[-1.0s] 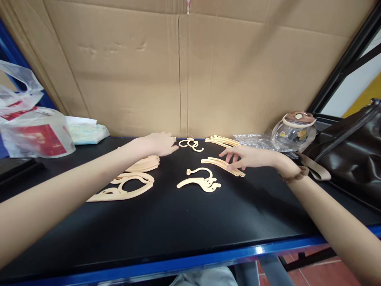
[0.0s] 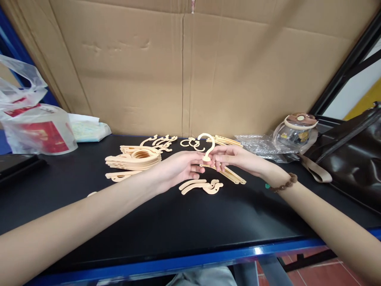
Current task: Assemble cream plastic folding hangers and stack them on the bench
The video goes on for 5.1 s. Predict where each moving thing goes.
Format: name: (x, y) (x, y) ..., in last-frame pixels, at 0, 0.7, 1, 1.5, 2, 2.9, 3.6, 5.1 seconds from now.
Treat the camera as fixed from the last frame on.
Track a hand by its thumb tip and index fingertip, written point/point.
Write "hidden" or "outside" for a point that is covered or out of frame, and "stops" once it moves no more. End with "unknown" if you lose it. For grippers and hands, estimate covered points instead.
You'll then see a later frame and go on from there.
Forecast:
cream plastic hanger hook: (208, 145) (219, 146) (218, 145) (214, 149) (211, 157) (204, 162) (204, 162) (196, 148)
cream plastic hanger arm: (230, 172) (231, 172) (228, 170) (199, 162) (193, 163) (196, 175) (187, 176) (186, 170)
left hand: (210, 156)/(214, 161) (212, 173)/(218, 172) (213, 167)/(211, 167) (197, 168)/(194, 174) (192, 170)/(199, 160) (203, 178)/(196, 178) (206, 182)/(199, 182) (198, 171)/(194, 165)
right hand: (214, 161)/(207, 161) (219, 150)/(221, 156) (218, 147)/(219, 154) (214, 154)/(213, 158) (210, 157)/(206, 156) (207, 166)/(198, 159) (208, 176)/(202, 172) (214, 160)/(219, 159)

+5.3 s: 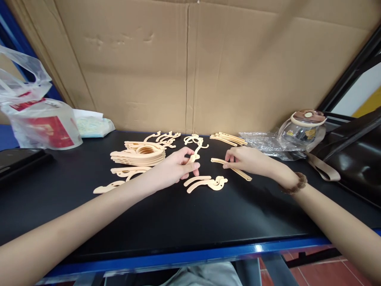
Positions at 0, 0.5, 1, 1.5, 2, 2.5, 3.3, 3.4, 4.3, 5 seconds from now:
cream plastic hanger hook: (198, 146) (198, 148) (203, 151) (204, 149) (205, 133) (219, 130) (246, 134) (245, 133) (241, 133) (231, 135)
cream plastic hanger arm: (189, 164) (181, 173) (176, 180) (183, 180) (198, 156) (206, 156) (221, 152) (219, 153) (216, 154) (214, 161)
cream plastic hanger arm: (232, 167) (216, 162) (216, 168) (218, 168) (220, 152) (232, 146) (274, 163) (272, 164) (270, 166) (262, 164)
cream notched hanger end piece: (204, 178) (204, 178) (204, 178) (204, 178) (204, 178) (204, 178) (207, 179) (207, 181) (189, 157) (189, 163)
left hand: (204, 164)/(198, 162) (200, 156)/(198, 163) (203, 161)/(208, 166) (207, 167)/(207, 168) (199, 159)/(203, 152) (198, 161)/(201, 162) (211, 184)/(214, 179) (215, 187)/(215, 181) (194, 159)/(195, 155) (203, 166)/(190, 171)
right hand: (224, 165)/(229, 165) (217, 161)/(220, 171) (215, 168)/(213, 174) (216, 169)/(215, 174) (219, 150)/(224, 159) (219, 148)/(219, 142) (219, 155)/(210, 150) (219, 155)/(209, 151) (214, 157)/(210, 157) (212, 164)/(214, 168)

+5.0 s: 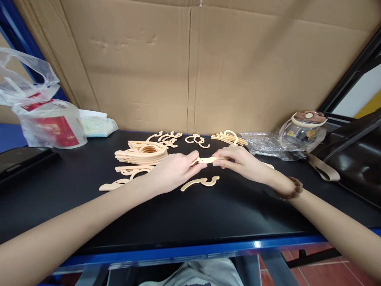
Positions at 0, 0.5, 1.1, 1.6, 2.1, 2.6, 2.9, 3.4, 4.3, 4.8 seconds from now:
cream plastic hanger hook: (232, 135) (233, 145) (233, 140) (238, 137) (237, 134) (237, 132) (237, 131) (232, 135) (212, 145) (202, 151)
cream plastic hanger arm: (215, 160) (214, 162) (212, 164) (214, 157) (213, 157) (213, 158) (214, 157) (208, 165) (204, 159) (195, 158)
cream plastic hanger arm: (262, 163) (263, 157) (266, 160) hidden hidden hidden hidden hidden hidden (227, 156)
cream notched hanger end piece: (191, 162) (193, 166) (193, 167) (190, 159) (187, 155) (185, 153) (188, 139) (208, 157) (194, 151) (192, 148)
left hand: (205, 165)/(191, 169) (202, 169)/(190, 173) (201, 170)/(199, 163) (195, 159)/(196, 156) (193, 157)/(197, 157) (191, 155)/(199, 134) (192, 147)/(185, 123) (202, 169)/(194, 166) (196, 156)/(198, 146) (194, 153)/(195, 155)
right hand: (214, 163)/(215, 167) (213, 165)/(213, 170) (212, 169)/(207, 170) (213, 163)/(224, 166) (218, 164)/(225, 166) (219, 167)/(221, 165) (220, 167)/(222, 166) (214, 173)/(223, 170) (219, 163)/(220, 163) (211, 169)/(210, 170)

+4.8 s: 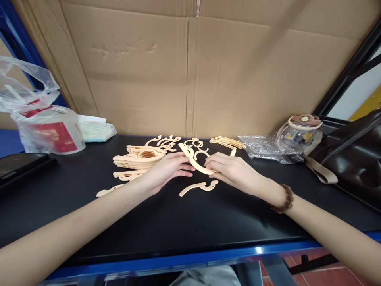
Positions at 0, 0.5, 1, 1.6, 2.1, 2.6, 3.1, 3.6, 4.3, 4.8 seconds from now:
cream plastic hanger hook: (201, 155) (199, 156) (197, 154) (198, 158) (199, 165) hidden hidden hidden (197, 162) (197, 160)
cream plastic hanger arm: (194, 162) (190, 164) (189, 162) (188, 162) (186, 163) (184, 165) (182, 166) (181, 165) stops
cream plastic hanger arm: (226, 160) (222, 165) (226, 164) (216, 168) (207, 174) (208, 179) (210, 181) (208, 180) (213, 177) (212, 176)
cream notched hanger end piece: (191, 153) (187, 152) (186, 153) (190, 151) (189, 156) (187, 161) (186, 166) (188, 161) (187, 156) (185, 155)
cream notched hanger end piece: (199, 187) (199, 187) (199, 187) (199, 187) (199, 187) (247, 179) (245, 176) (242, 172) (237, 175) (236, 174)
left hand: (193, 157)/(193, 160) (197, 158)/(194, 163) (201, 166)/(190, 170) (191, 165)/(186, 172) (197, 167)/(196, 166) (203, 176)/(196, 183) (221, 186)/(214, 179) (222, 181)/(220, 183) (224, 177)/(222, 180) (224, 176)/(222, 179)
right hand: (210, 174)/(209, 174) (209, 176)/(206, 167) (207, 172)/(202, 161) (210, 175)/(199, 172) (211, 184)/(207, 178) (230, 177)/(231, 179) (249, 180)/(239, 172) (241, 167)/(238, 173) (230, 170)/(246, 178) (229, 170)/(245, 181)

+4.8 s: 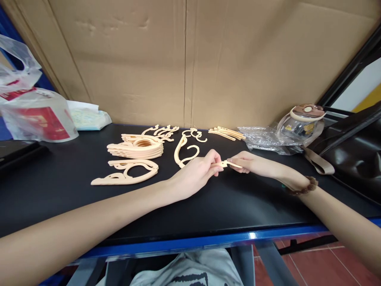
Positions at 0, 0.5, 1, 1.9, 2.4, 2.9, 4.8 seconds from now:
cream plastic hanger hook: (194, 149) (199, 153) (201, 155) (201, 155) (212, 154) (207, 155) (175, 154)
cream plastic hanger arm: (178, 152) (179, 153) (181, 155) (180, 154) (182, 157) (182, 159) (176, 148)
cream plastic hanger arm: (208, 166) (210, 171) (213, 170) (213, 170) (227, 175) (230, 175) (178, 173)
cream notched hanger end piece: (182, 145) (183, 146) (185, 147) (184, 146) (181, 150) (182, 155) (159, 154)
cream notched hanger end piece: (233, 164) (234, 171) (235, 169) (237, 170) (249, 166) (247, 166) (159, 168)
left hand: (221, 166)/(219, 169) (224, 172)/(226, 168) (222, 169)/(225, 171) (228, 171)/(231, 173) (218, 177)/(224, 176) (224, 178)/(230, 173) (172, 179)/(179, 152)
right hand: (227, 160)/(242, 171) (228, 166)/(244, 172) (231, 164)/(245, 170) (232, 167)/(246, 173) (241, 168)/(251, 172) (238, 157)/(251, 164) (226, 158)/(221, 155)

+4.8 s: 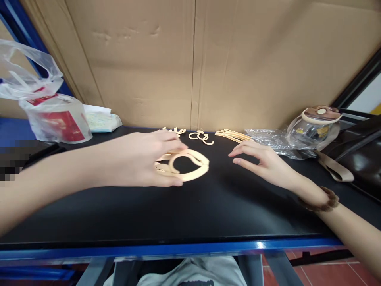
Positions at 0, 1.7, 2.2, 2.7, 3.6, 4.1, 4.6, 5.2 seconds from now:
cream plastic hanger hook: (186, 157) hidden (147, 162) stops
cream plastic hanger arm: (187, 151) hidden (150, 159) stops
cream plastic hanger arm: (188, 176) hidden (146, 180) stops
cream notched hanger end piece: (169, 156) hidden hidden hidden hidden hidden (133, 162) (133, 162)
cream notched hanger end piece: (167, 170) hidden hidden hidden (125, 174) stops
cream notched hanger end piece: hidden (174, 133) (174, 133) (172, 132) (210, 176) stops
cream notched hanger end piece: hidden (169, 133) (169, 133) (168, 133) (212, 180) stops
cream plastic hanger hook: (195, 136) (195, 136) (195, 136) (195, 135) (195, 134) (206, 156) (209, 169) (210, 165)
cream plastic hanger arm: (229, 137) (229, 137) hidden hidden (225, 134) (228, 138) (227, 148) (227, 148)
cream plastic hanger arm: hidden hidden hidden hidden hidden (229, 133) (233, 135) (234, 140)
right hand: (236, 162)/(230, 158) (220, 164)/(217, 163) (190, 133)/(180, 128) (181, 130)/(181, 133) (223, 142)/(222, 143) (234, 141)/(237, 145) (236, 136)/(237, 137) (235, 141)/(237, 145)

